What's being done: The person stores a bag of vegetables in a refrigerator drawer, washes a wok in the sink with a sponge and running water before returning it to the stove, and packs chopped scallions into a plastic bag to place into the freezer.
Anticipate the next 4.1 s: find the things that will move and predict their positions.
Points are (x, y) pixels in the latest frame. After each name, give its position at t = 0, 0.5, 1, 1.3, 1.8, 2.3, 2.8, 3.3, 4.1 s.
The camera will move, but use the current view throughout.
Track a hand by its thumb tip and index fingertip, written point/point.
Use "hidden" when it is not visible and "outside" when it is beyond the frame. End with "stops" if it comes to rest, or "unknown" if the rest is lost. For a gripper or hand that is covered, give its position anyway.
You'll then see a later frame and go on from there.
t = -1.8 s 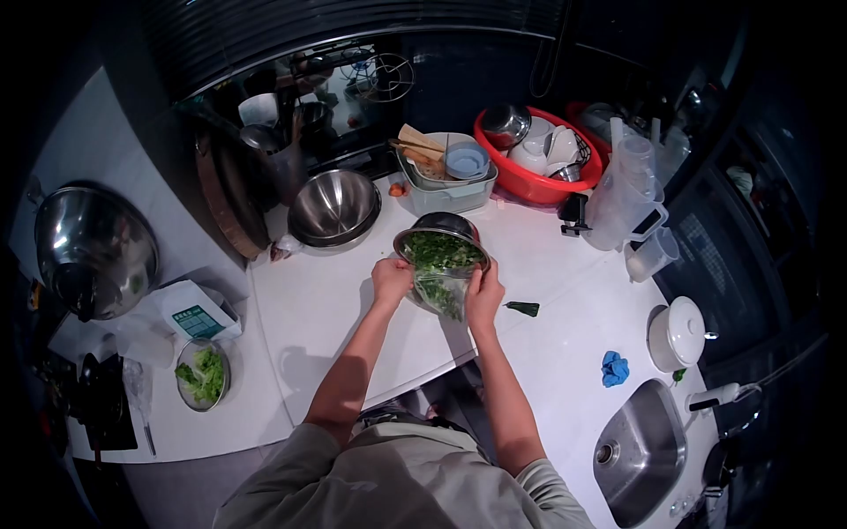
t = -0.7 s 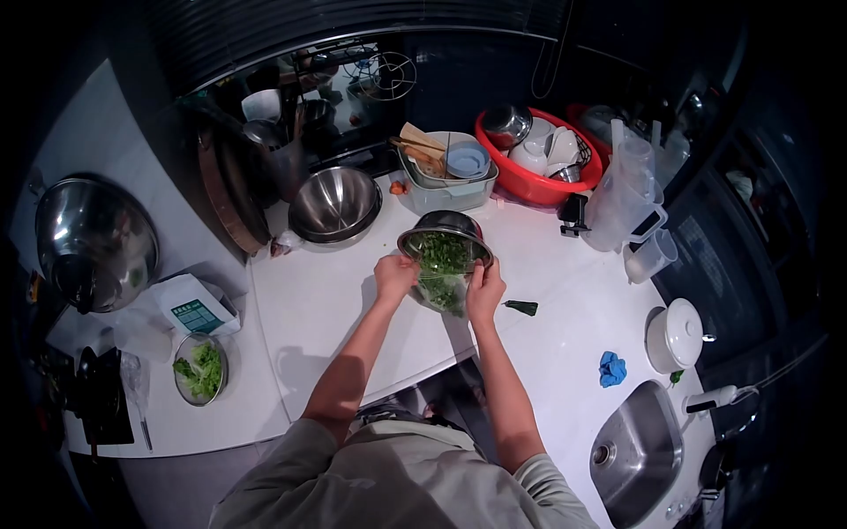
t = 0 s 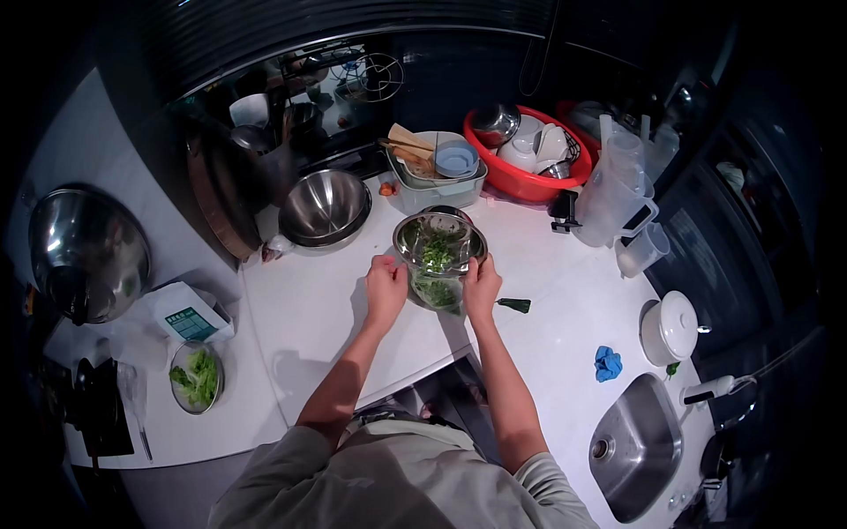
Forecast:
small stainless steel bowl: (439, 238) (435, 240) (435, 241) (437, 240) (438, 241) (441, 241) (538, 247) (588, 346) (587, 344)
clear zip plastic bag: (437, 288) (444, 295) (444, 296) (448, 295) (449, 298) (451, 300) (442, 292) (429, 299) (425, 311)
chopped green scallions: (435, 261) (441, 263) (443, 295) (446, 298) (447, 300) (451, 302) (442, 292) (427, 297) (424, 311)
left hand: (399, 267)/(396, 261) (424, 261)/(426, 240) (435, 256)/(441, 251) (438, 268)/(446, 261) (437, 276)/(441, 271) (441, 288)/(444, 285) (431, 291)/(432, 284) (418, 279)/(415, 267) (405, 297)/(405, 293)
right hand: (475, 259)/(474, 256) (469, 262)/(470, 259) (470, 261)/(470, 258) (471, 262)/(471, 255) (471, 264)/(471, 261) (472, 262)/(473, 261) (536, 281)/(531, 287) (588, 376)/(582, 380) (445, 316)/(451, 312)

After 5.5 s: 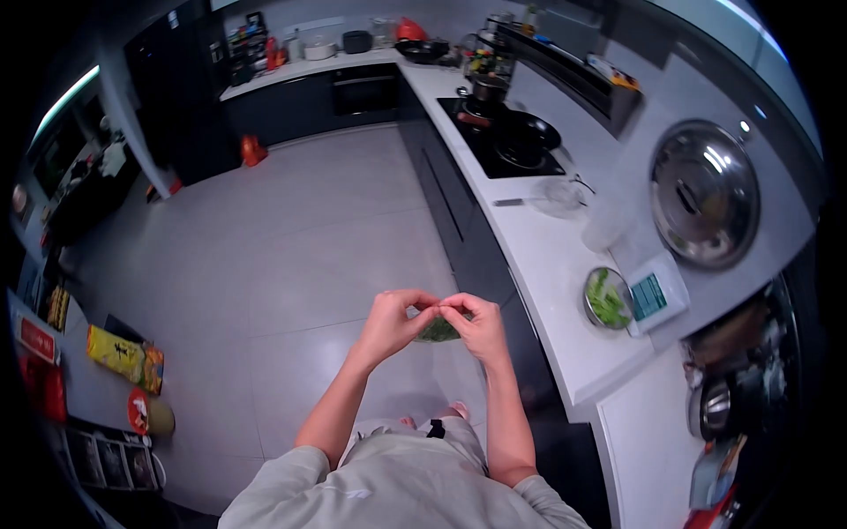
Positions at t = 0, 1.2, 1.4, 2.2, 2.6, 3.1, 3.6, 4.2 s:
clear zip plastic bag: (437, 327) (292, 133) (276, 121) (227, 103) (209, 101) (177, 106) (170, 110) (166, 116)
chopped green scallions: (437, 329) (292, 134) (276, 121) (228, 104) (211, 100) (179, 105) (171, 110) (167, 117)
left hand: (436, 311)/(435, 301) (287, 122)/(284, 125) (272, 113)/(269, 116) (219, 110)/(218, 111) (197, 112)/(196, 113) (169, 117)/(168, 117) (164, 116)/(166, 116) (160, 120)/(161, 119)
right hand: (444, 308)/(442, 305) (291, 122)/(291, 123) (277, 112)/(276, 113) (227, 94)/(228, 95) (210, 91)/(210, 92) (180, 97)/(180, 97) (174, 100)/(174, 100) (183, 117)/(186, 112)

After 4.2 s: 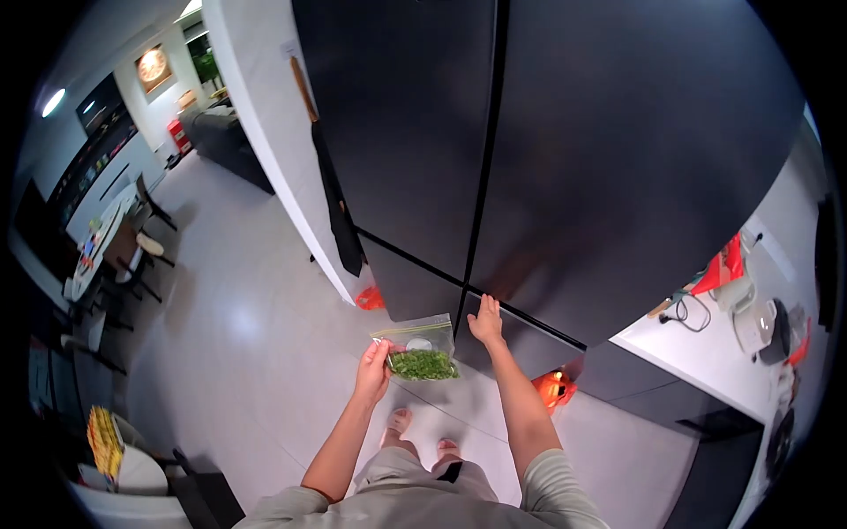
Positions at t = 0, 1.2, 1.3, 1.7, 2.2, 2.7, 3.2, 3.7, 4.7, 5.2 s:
clear zip plastic bag: (418, 350) (424, 332) (451, 344) (494, 343) (529, 321) (520, 325) (512, 328) (502, 325) (512, 352) hidden
chopped green scallions: (422, 364) (419, 345) (446, 356) (491, 354) (531, 323) (522, 328) (513, 333) (501, 330) (513, 354) hidden
dark freezer door: (521, 344) (532, 406) (544, 411) (551, 419) stops
clear freezer drawer: hidden (493, 323) (493, 323) (493, 323) (493, 323) (493, 323) (494, 326) (467, 354) (485, 354) (503, 327)
left hand: (383, 341)/(390, 345) (405, 316)/(407, 320) (429, 327)/(431, 331) (473, 329)/(479, 334) (514, 300)/(522, 301) (543, 313)/(545, 300) (494, 317)/(496, 313) (483, 318)/(485, 315) (480, 340)/(482, 339) (483, 337)/(488, 328)
right hand: (471, 316)/(486, 295) (510, 463)/(532, 464) (531, 466)/(553, 469) (487, 399)/(506, 402) (513, 332)/(539, 332) (541, 311)/(550, 304) (504, 343)/(509, 337) (485, 367)/(491, 365) (492, 366)/(496, 364) (504, 347)/(511, 338)

